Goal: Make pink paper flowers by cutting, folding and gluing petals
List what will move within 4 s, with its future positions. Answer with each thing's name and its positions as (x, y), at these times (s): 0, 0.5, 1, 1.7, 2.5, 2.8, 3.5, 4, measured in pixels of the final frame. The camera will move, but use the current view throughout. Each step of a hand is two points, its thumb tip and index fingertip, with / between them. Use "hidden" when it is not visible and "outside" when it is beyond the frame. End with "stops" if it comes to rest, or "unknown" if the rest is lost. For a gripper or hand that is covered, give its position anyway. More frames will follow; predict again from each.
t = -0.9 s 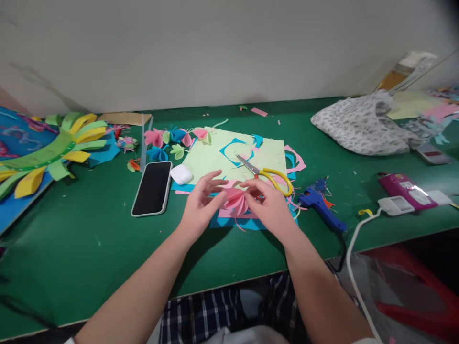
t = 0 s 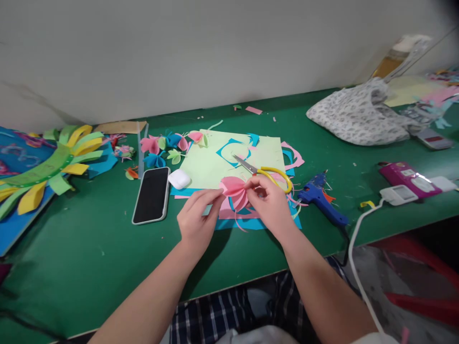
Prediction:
left hand: (222, 199)/(224, 191) (219, 197)/(216, 187) (223, 197)/(220, 184) (226, 197)/(221, 184) (234, 203)/(233, 190) (233, 206)/(236, 190) (232, 211)/(240, 191) (233, 215)/(243, 194)
right hand: (248, 190)/(246, 189) (242, 193)/(239, 192) (242, 193)/(239, 191) (237, 196)/(230, 183) (237, 191)/(230, 192) (239, 190)/(234, 198) (241, 190)/(237, 198) (241, 190)/(243, 200)

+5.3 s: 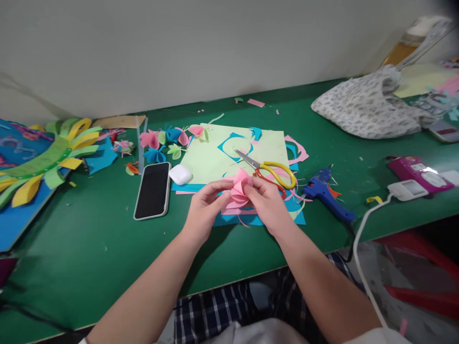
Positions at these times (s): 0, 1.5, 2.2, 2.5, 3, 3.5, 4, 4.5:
pink folded paper flower: (240, 188) (238, 196) (237, 200) (240, 197) (237, 198) (237, 197) (229, 191) (233, 196)
left hand: (230, 194)/(231, 187) (231, 197)/(230, 189) (235, 202)/(240, 190) (239, 203)/(241, 187) (240, 207)/(241, 190) (237, 201)/(240, 192) (235, 198)/(235, 191) (234, 194)/(236, 193)
right hand: (241, 183)/(238, 191) (238, 188)/(236, 196) (236, 193)/(237, 204) (238, 189)/(236, 196) (236, 192)/(236, 201) (240, 191)/(231, 194) (233, 198)/(232, 187) (236, 194)/(235, 188)

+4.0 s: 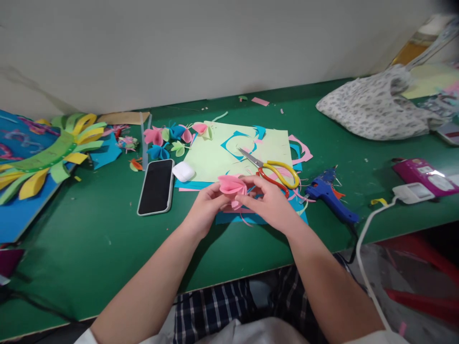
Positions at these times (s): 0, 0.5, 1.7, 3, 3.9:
left hand: (238, 196)/(239, 189) (238, 192)/(239, 191) (231, 189)/(230, 178) (233, 190)/(228, 185) (229, 189)/(228, 187)
right hand: (236, 196)/(235, 185) (240, 192)/(239, 186) (243, 191)/(242, 178) (244, 192)/(234, 177) (242, 190)/(238, 178)

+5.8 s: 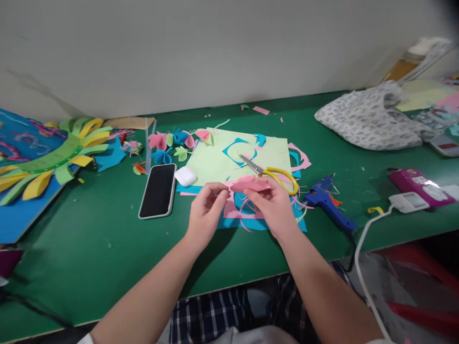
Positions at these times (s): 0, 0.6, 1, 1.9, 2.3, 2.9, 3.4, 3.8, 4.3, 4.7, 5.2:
pink folded paper flower: (245, 185) (237, 190) stops
right hand: (245, 191)/(251, 188) (243, 195)/(244, 193) (243, 196)/(241, 197) (242, 195)/(241, 196) (243, 195)/(240, 194) (242, 195)/(240, 192) (243, 197)/(241, 198) (243, 194)/(242, 196) (242, 196)/(240, 198) (238, 199)/(236, 198) (244, 195)/(235, 192)

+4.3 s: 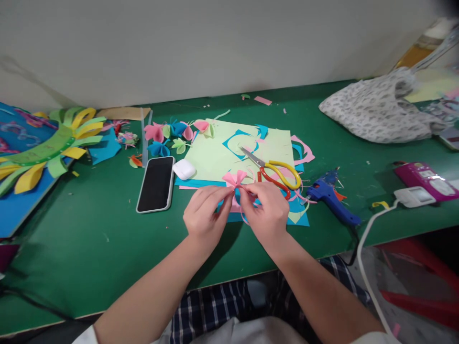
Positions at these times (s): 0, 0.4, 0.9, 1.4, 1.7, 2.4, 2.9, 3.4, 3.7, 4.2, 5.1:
pink folded paper flower: (235, 182) (237, 183) (237, 182) (231, 177) (234, 181) (232, 182) (229, 182) (226, 180) (227, 181) (236, 182) (236, 181)
left hand: (230, 195)/(235, 190) (230, 195)/(233, 189) (236, 190)/(232, 188) (231, 185)/(229, 183) (230, 186)/(230, 185) (236, 190)/(237, 187) (233, 187)/(235, 187) (228, 184)/(228, 186) (227, 183)/(227, 186) (237, 191)/(234, 191) (234, 190)/(232, 190)
right hand: (243, 190)/(241, 192) (240, 193)/(237, 192) (246, 189)/(237, 186) (233, 197)/(229, 186) (241, 186)/(242, 178) (242, 188)/(240, 189) (236, 191)/(237, 191) (235, 192)/(236, 195) (234, 192)/(236, 195) (240, 188)/(240, 191) (243, 185)/(243, 187)

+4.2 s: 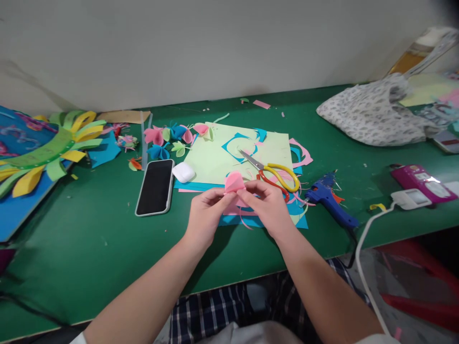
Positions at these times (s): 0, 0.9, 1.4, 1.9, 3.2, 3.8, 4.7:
pink folded paper flower: (235, 185) (235, 184) (240, 186) (243, 183) (249, 190) (246, 196) (247, 194)
left hand: (236, 194)/(233, 194) (233, 193)/(231, 193) (226, 194)/(231, 190) (233, 194)/(237, 191) (231, 198)/(235, 190) (236, 200)/(236, 198) (237, 201)/(242, 194)
right hand: (239, 191)/(239, 194) (242, 188)/(241, 190) (243, 189)/(242, 186) (246, 181)/(245, 188) (254, 176)/(251, 180) (247, 181)/(238, 182) (253, 177)/(246, 186)

